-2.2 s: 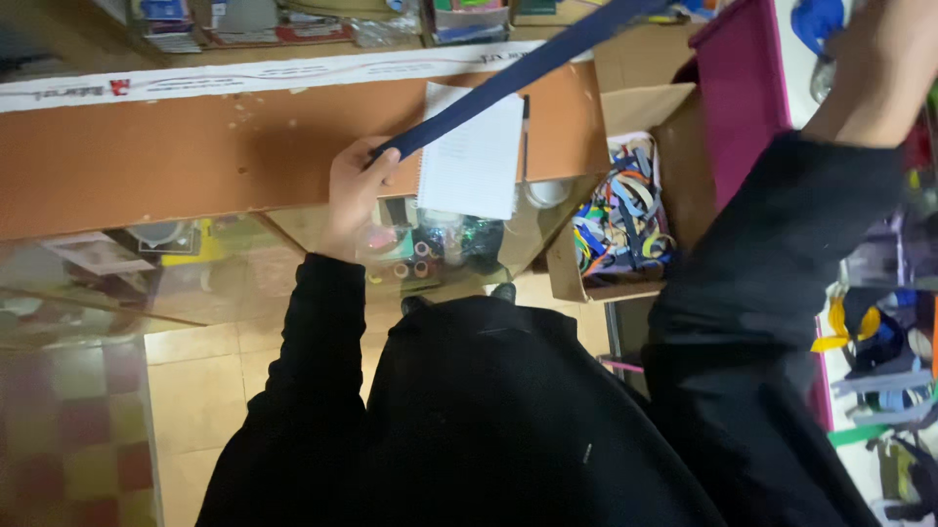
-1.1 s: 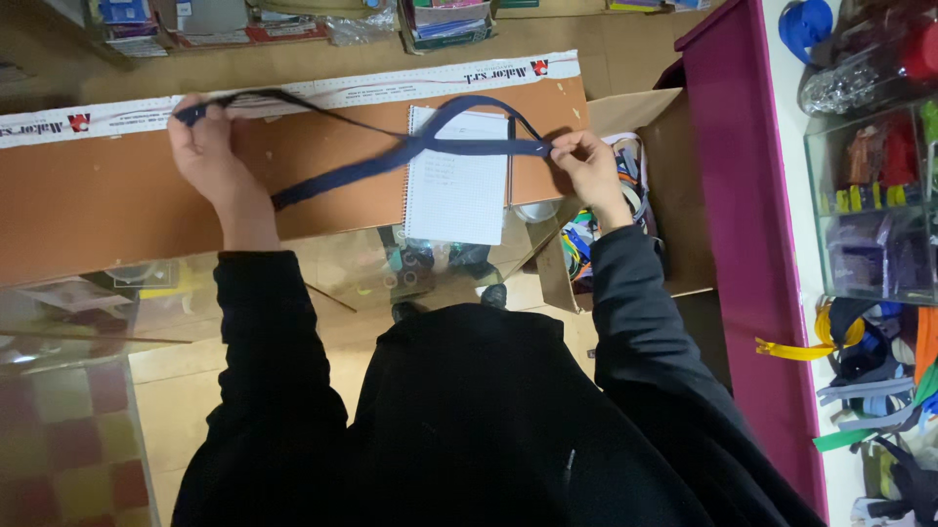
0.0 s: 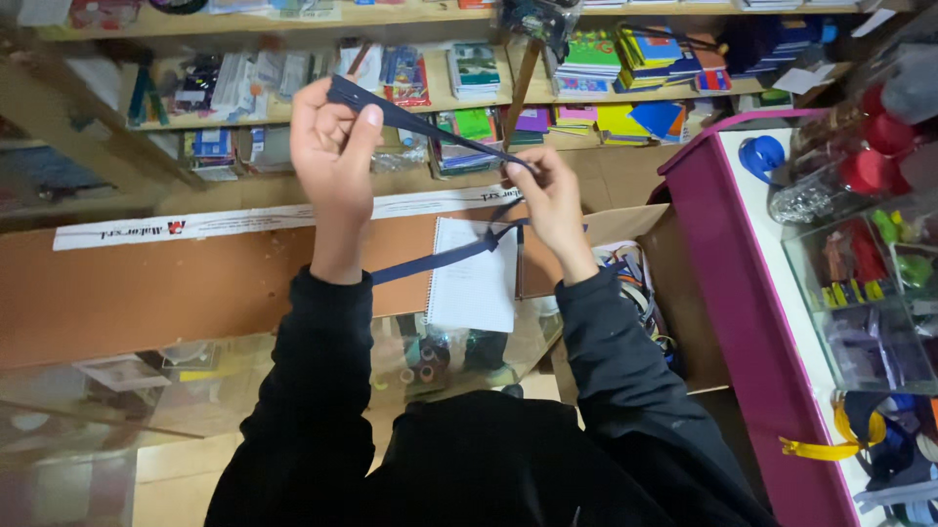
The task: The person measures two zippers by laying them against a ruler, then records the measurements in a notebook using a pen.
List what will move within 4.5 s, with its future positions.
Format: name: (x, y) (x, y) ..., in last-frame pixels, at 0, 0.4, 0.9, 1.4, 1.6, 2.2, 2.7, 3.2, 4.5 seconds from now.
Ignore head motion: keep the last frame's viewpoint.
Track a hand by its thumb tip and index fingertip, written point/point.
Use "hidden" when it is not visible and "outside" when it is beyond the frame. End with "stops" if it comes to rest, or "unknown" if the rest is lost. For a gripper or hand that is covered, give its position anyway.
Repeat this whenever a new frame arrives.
navy blue zipper: (466, 143) (415, 126) (435, 231) (449, 221) (424, 208) (444, 240) (451, 221) (443, 223) (460, 219)
left hand: (374, 111)/(349, 86) (285, 101)/(250, 87) (309, 215)/(301, 219) (417, 205)/(408, 199) (341, 199)/(334, 191) (327, 253)/(328, 255) (322, 238)/(320, 237) (313, 234)/(309, 236) (333, 238)/(328, 236)
right hand: (513, 165)/(517, 163) (548, 165)/(549, 164) (582, 209)/(573, 218) (441, 225)/(450, 209) (488, 227)/(491, 234) (543, 229)/(553, 230) (582, 210)/(583, 205) (582, 208)/(580, 207) (586, 200)/(588, 199)

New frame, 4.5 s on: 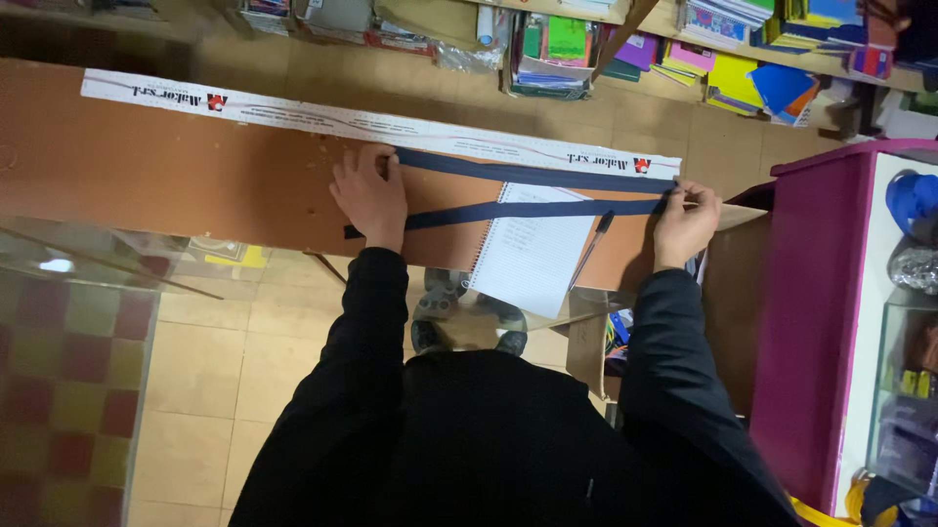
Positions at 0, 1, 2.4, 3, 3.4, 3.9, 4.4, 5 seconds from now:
navy blue zipper: (507, 209) (513, 214) (449, 219) (440, 222) (441, 231) (451, 218) (470, 231) (470, 233)
clear pen with black cap: (591, 249) (595, 245) (600, 257) (601, 255) (605, 255) (595, 248) (610, 249) (568, 275)
left hand: (389, 160)/(383, 158) (491, 216)/(486, 207) (444, 201)/(433, 225) (462, 209)/(434, 232) (442, 212)/(418, 226) (480, 210)/(468, 204) (500, 234)/(485, 225) (497, 237)/(481, 230)
right hand: (682, 186)/(685, 187) (585, 251)/(604, 260) (601, 238)/(591, 246) (591, 232)/(590, 244) (582, 233)/(593, 241) (581, 235)/(591, 229) (598, 233)/(589, 230) (544, 263)/(549, 247)

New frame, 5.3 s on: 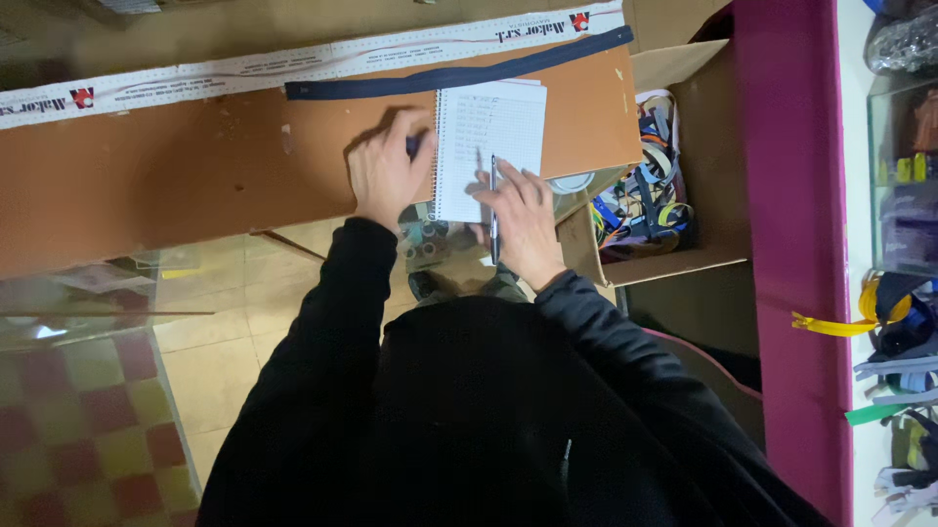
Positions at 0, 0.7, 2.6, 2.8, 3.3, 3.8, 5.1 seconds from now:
navy blue zipper: (413, 145) hidden (425, 125) (423, 127) (427, 132) stops
clear pen with black cap: (494, 209) (501, 225) (594, 195) (563, 140) (556, 118) stops
left hand: (435, 136)/(425, 120) (422, 111)/(439, 81) (445, 123)/(438, 98) (442, 122)/(438, 109) (448, 121)/(438, 116) (444, 119)/(444, 112) (453, 125)/(445, 117)
right hand: (463, 226)/(475, 192) (491, 214)/(491, 215) (611, 182)/(582, 191) (554, 129)/(559, 126) (548, 112)/(538, 117) stops

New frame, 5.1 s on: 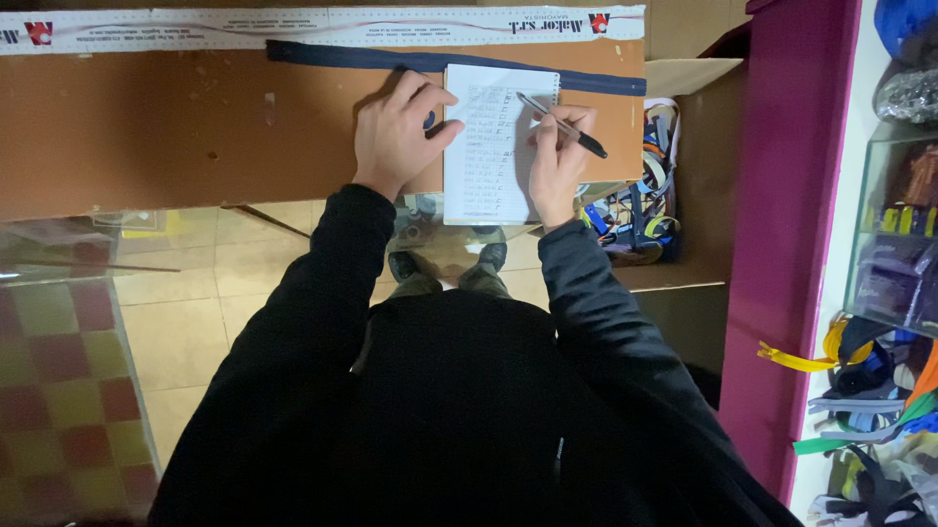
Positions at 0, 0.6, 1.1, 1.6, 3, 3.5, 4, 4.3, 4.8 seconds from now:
navy blue zipper: (456, 60) (456, 60) (456, 60) (456, 60) (437, 60) (510, 7) (548, 115) (504, 136) (553, 246)
navy blue zipper: (429, 122) (430, 121) (430, 121) (429, 122) (352, 35) (374, 32) (379, 19) stops
clear pen with black cap: (561, 124) (558, 123) (557, 123) (596, 121) (561, 49) (706, 3) (658, 73) (531, 88) (496, 130)
left hand: (457, 116)/(449, 107) (458, 114)/(450, 105) (456, 116)/(448, 106) (454, 116)/(444, 106) (402, 130)/(392, 107) (429, 126)/(428, 105) (508, 188)/(511, 85) (495, 176)/(511, 208) (533, 275)/(499, 283)
right hand: (551, 117)/(550, 120) (547, 114)/(545, 121) (545, 115)/(543, 121) (582, 108)/(571, 113) (571, 82)/(578, 59) outside/(667, 5) (614, 57)/(629, 70) (552, 92)/(545, 95) (609, 188)/(644, 148)

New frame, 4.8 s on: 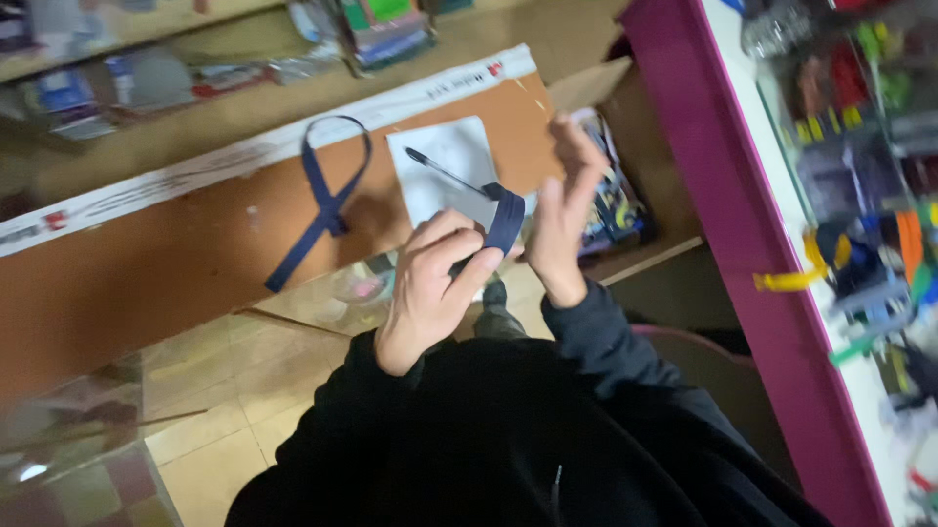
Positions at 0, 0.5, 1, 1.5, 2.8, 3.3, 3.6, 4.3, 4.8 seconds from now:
navy blue zipper: (506, 220) (688, 299) (875, 415) outside outside outside outside hidden hidden
left hand: (499, 248)/(478, 269) (702, 311)/(683, 320) (915, 439)/(896, 428) outside (894, 322)/(891, 287) (846, 308)/(833, 294) (652, 271)/(638, 257) (345, 200)/(322, 178) (358, 184)/(349, 182)
right hand: (541, 171)/(556, 133) (663, 320)/(682, 283) (818, 415)/(842, 398) (882, 444)/(852, 448) outside (833, 260)/(822, 263) (641, 224)/(640, 224) (411, 188)/(413, 176) (392, 190)/(394, 176)

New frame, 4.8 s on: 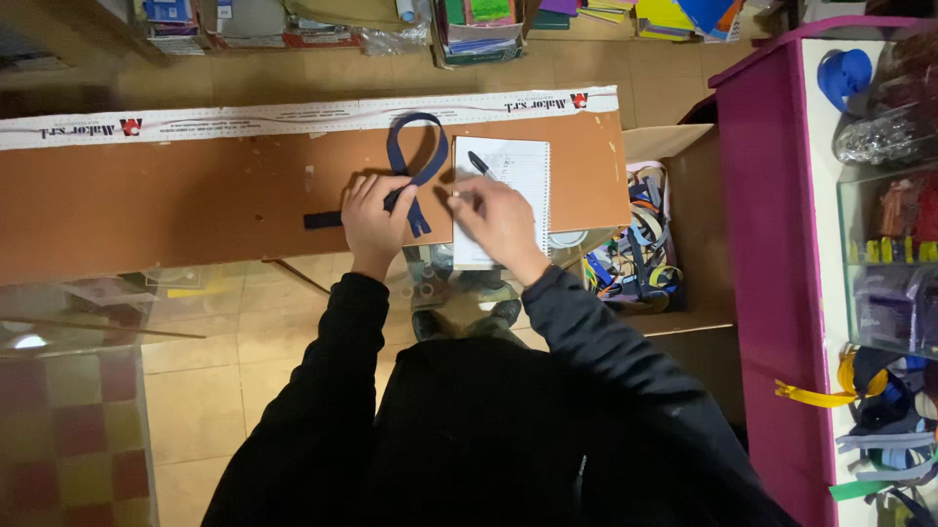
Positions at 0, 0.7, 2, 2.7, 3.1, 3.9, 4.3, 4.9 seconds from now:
navy blue zipper: (418, 117) (441, 142) (496, 138) (455, 115) (474, 107) (466, 105) stops
clear pen with black cap: (491, 174) (491, 174) (496, 181) (538, 150) (566, 208) (559, 209) (555, 200) (558, 178)
left hand: (418, 185)/(411, 180) (407, 190)/(409, 183) (418, 192)/(406, 175) (384, 194)/(402, 189) (401, 197)/(410, 195) (448, 219)/(453, 192) (442, 220)/(448, 197) (443, 224)/(448, 197)
right hand: (449, 200)/(454, 186) (438, 191)/(436, 182) (511, 205)/(531, 200) (554, 192)/(554, 202) (536, 197)/(544, 193) (537, 185)/(537, 178) (535, 187)/(533, 182) (531, 170)/(529, 174)

